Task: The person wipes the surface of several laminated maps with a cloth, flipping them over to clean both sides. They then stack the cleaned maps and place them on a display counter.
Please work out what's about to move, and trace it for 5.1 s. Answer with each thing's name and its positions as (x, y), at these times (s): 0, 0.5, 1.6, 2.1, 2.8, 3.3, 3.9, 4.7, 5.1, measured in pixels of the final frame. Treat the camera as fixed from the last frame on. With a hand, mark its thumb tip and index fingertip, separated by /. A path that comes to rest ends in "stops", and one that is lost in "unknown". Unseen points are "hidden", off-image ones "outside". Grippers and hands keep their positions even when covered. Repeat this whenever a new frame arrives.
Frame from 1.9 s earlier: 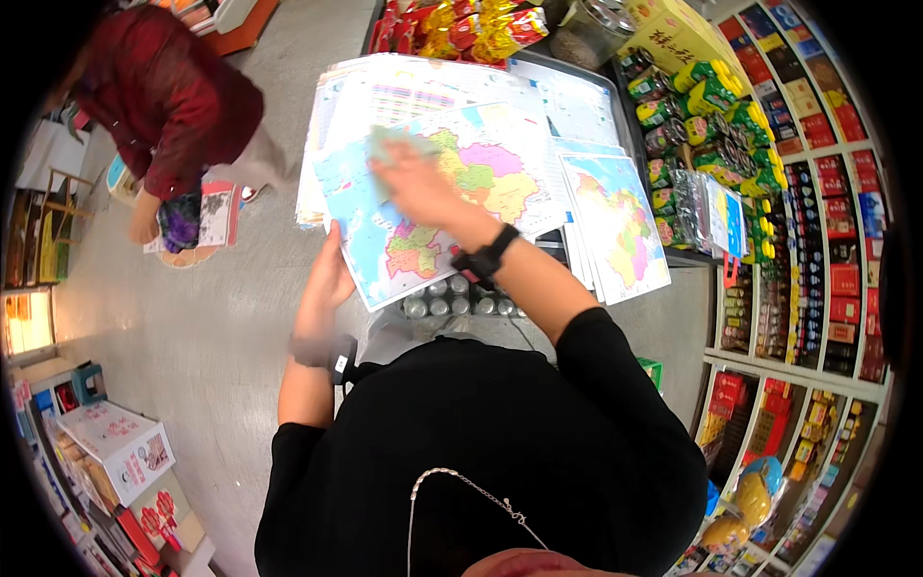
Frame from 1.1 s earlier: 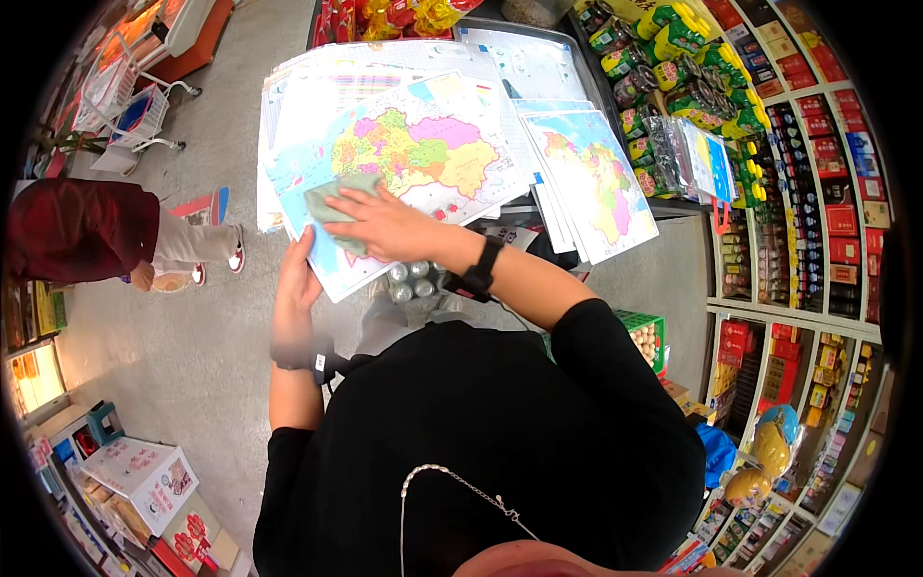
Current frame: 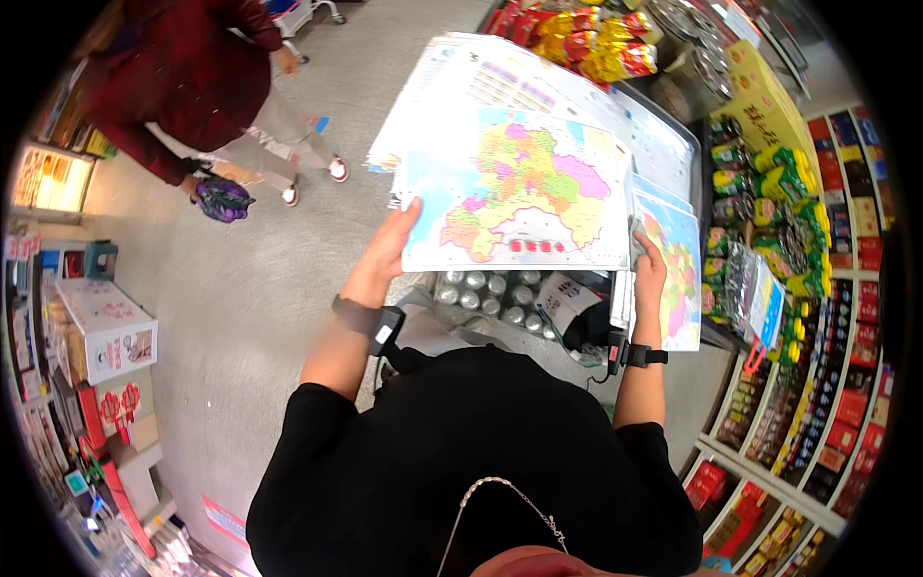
green cleaning cloth: (636, 239) hidden (657, 376) (588, 284) (615, 285) (610, 273) (668, 258) (599, 245) (595, 253)
laminated China map: (519, 193) (630, 238) (668, 278) stops
laminated China map: (505, 95) (505, 95) (511, 150) (513, 168) (507, 187) (508, 180) (538, 152) (509, 137) (506, 149)
stack of laminated posters: (487, 105) (487, 105) (517, 147) (522, 155) (514, 158) (507, 151) (531, 131) (511, 124) (510, 132)
left hand: (419, 200)/(438, 199) (364, 113)/(390, 124) (385, 137)/(373, 127) (399, 160)/(391, 155) (386, 181)/(392, 185) (396, 189)/(400, 168) (401, 135)/(404, 127) (387, 170)/(398, 133) (388, 168)/(389, 133)
right hand: (639, 259)/(635, 236) (689, 330)/(679, 315) (667, 370)/(659, 378) (599, 265)/(592, 267) (607, 272)/(600, 265) (597, 265)/(602, 258) (671, 245)/(675, 229) (603, 235)/(611, 217) (598, 235)/(603, 229)

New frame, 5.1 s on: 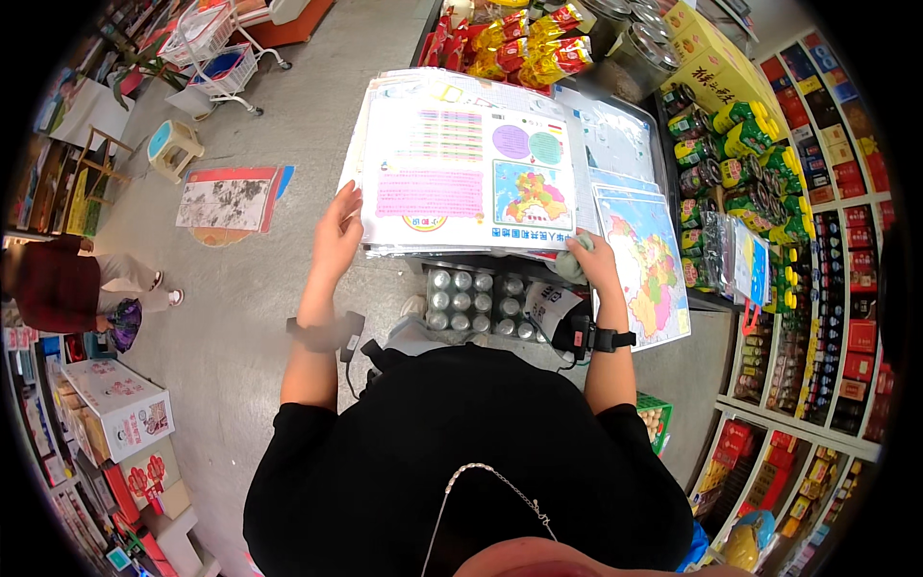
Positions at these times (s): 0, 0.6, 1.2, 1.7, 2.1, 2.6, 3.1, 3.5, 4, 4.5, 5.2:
green cleaning cloth: (571, 258) (573, 259) (593, 273) (617, 237) (635, 207) (530, 195) (525, 185) (529, 160) (487, 141) (359, 168) (388, 191)
laminated China map: (467, 175) (469, 175) (469, 173) (499, 224) (496, 232) (463, 199) (459, 202) (461, 205) (454, 202) (455, 198) (467, 201)
stack of laminated posters: (466, 162) (467, 164) (462, 129) stops
left hand: (356, 220)/(351, 185) (357, 201)/(348, 179) (349, 212)/(337, 176) (316, 183)/(358, 172) (362, 202)/(377, 187) (358, 198)/(368, 182) (364, 207)/(373, 189) (371, 206)/(378, 186) (370, 207)/(378, 186) (371, 210)/(377, 191) (362, 203)/(372, 185)
right hand: (570, 242)/(576, 233) (570, 243)/(575, 238) (591, 260)/(586, 237) (624, 211)/(634, 203) (621, 197)/(630, 181) (521, 206)/(531, 180) (515, 200)/(520, 172) (523, 170)/(533, 147) (472, 156)/(479, 125) (369, 198)/(352, 166) (392, 226)/(373, 196)

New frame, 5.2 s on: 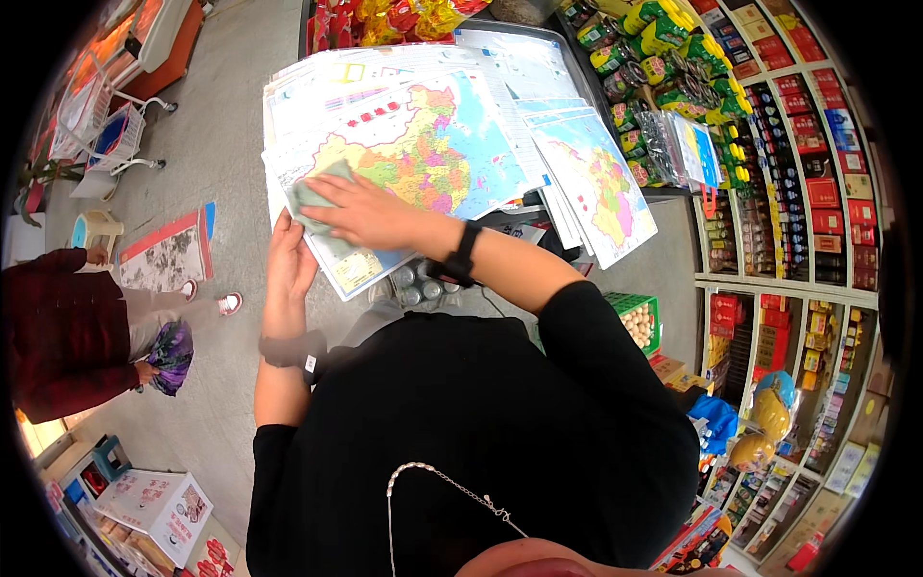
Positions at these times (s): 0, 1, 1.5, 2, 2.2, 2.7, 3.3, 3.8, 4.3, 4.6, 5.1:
green cleaning cloth: (320, 198) (484, 195) (615, 175) (505, 108) (399, 183) (451, 99) (424, 91) (317, 220) (504, 140) (389, 252) (553, 174)
laminated China map: (402, 176) (416, 180) (499, 230) (408, 178) (404, 179) (402, 181) (398, 189) (406, 186) (402, 184) (404, 175) (472, 186)
left hand: (298, 219)/(301, 196) (303, 218)/(307, 196) (409, 271)/(409, 222) (348, 225)/(346, 206) (344, 233)/(342, 217) (350, 237)/(349, 222) (350, 237)/(353, 222) (290, 238)/(338, 213) (329, 227)/(341, 214) (326, 226)/(338, 213) (311, 251)/(326, 230)
right hand: (337, 230)/(307, 208) (497, 214)/(476, 196) (624, 173)/(618, 163) (498, 123)/(507, 97) (396, 219)/(383, 181) (434, 120)/(449, 88) (410, 113)/(412, 84) (344, 247)/(305, 237) (498, 164)/(497, 136) (407, 287)/(377, 260) (566, 180)/(553, 173)

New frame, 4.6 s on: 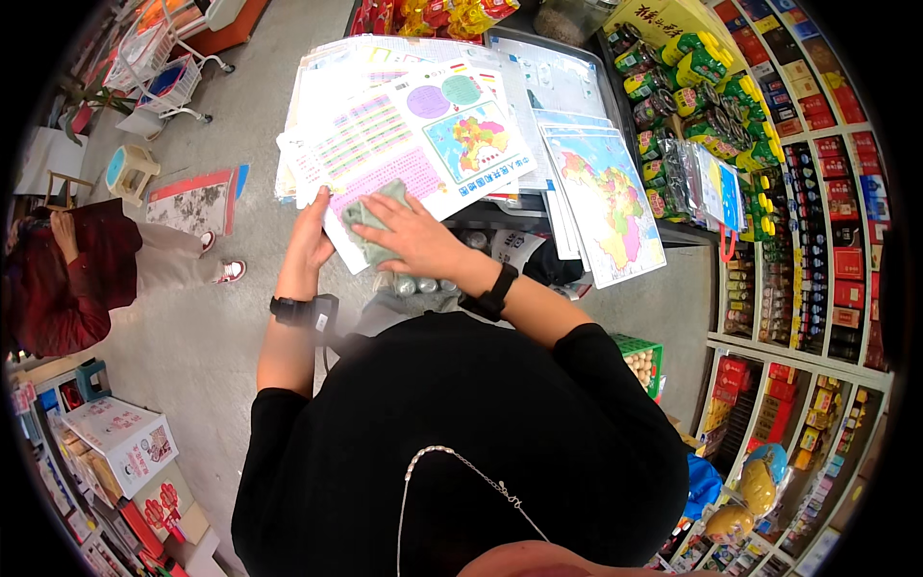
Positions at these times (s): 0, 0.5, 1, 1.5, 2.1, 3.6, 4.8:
green cleaning cloth: (375, 221) (537, 159) (563, 51) (394, 179) (386, 164) (315, 153) (560, 167)
laminated China map: (408, 156) (452, 162) (432, 134) (413, 150) (413, 147) (409, 146) (441, 154)
left hand: (325, 187)/(342, 181) (297, 197)/(318, 186) (361, 193)/(364, 178) (342, 193)/(349, 183) (342, 200)/(347, 186) (336, 198)/(350, 188) (334, 176)/(357, 165)
right hand: (386, 259)/(361, 224) (551, 169)/(535, 156) (556, 78)/(556, 37) (390, 215)/(372, 184) (378, 198)/(363, 169) (320, 185)/(299, 164) (555, 169)/(553, 160)

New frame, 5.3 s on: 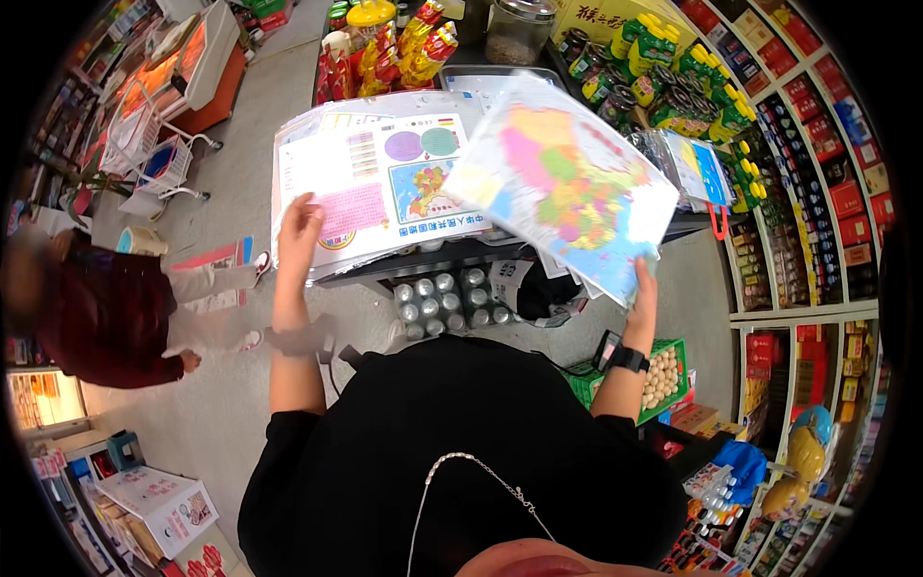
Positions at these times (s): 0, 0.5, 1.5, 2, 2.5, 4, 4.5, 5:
green cleaning cloth: (645, 264) (627, 281) (512, 203) (471, 221) (387, 229) (387, 152) (300, 200) (455, 155)
laminated China map: (565, 188) (600, 210) (584, 212) stops
laminated China map: (382, 185) (380, 188) (384, 201) (386, 207) (386, 213) (387, 214) (391, 216) (395, 212)
left hand: (318, 213)/(313, 199) (309, 242)/(277, 225) (297, 248)/(282, 230) (304, 263)/(295, 235) (320, 275)/(314, 251) stops
right hand: (636, 257)/(630, 250) (628, 269)/(630, 264) (510, 223)/(520, 198) (485, 246)/(460, 219) (386, 246)/(370, 217) (376, 166)/(375, 140) (306, 219)/(286, 202) (438, 162)/(443, 137)

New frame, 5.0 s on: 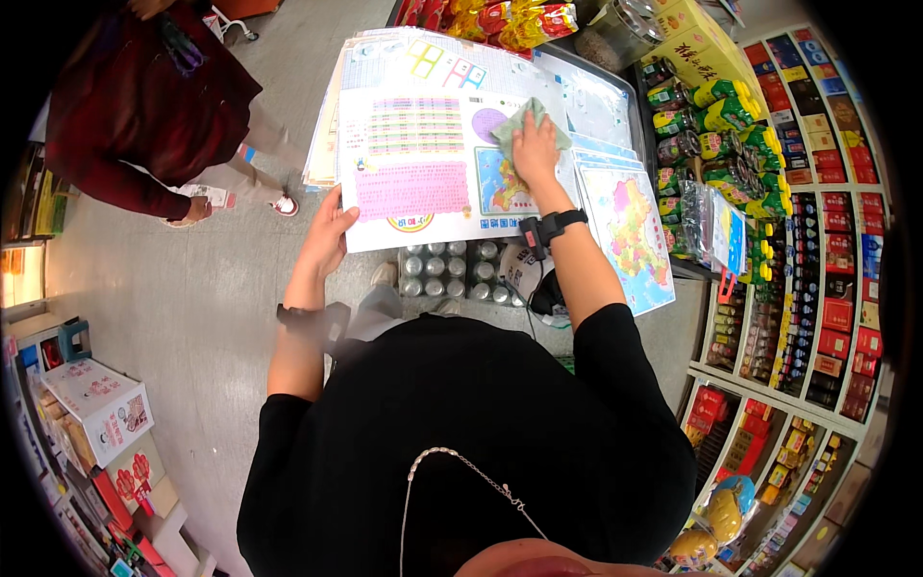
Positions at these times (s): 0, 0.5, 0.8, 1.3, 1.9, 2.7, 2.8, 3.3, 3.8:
green cleaning cloth: (528, 133) (390, 209) (525, 205) (586, 214) (676, 182) (460, 167) (509, 141) (455, 120) (389, 125)
laminated China map: (454, 169) (454, 169) (453, 171) (464, 178) (490, 169) (449, 173) stops
left hand: (359, 208)/(356, 182) (323, 185)/(356, 179) (352, 199)/(355, 181) (334, 200)/(337, 174) (360, 190)/(366, 181) (358, 203)/(367, 187) stops
right hand: (508, 132)/(522, 110) (399, 239)/(374, 211) (518, 234)/(512, 193) (587, 232)/(587, 209) (675, 192)/(678, 181) (449, 188)/(446, 156) (473, 165)/(483, 134) (431, 151)/(438, 114) (369, 172)/(372, 122)

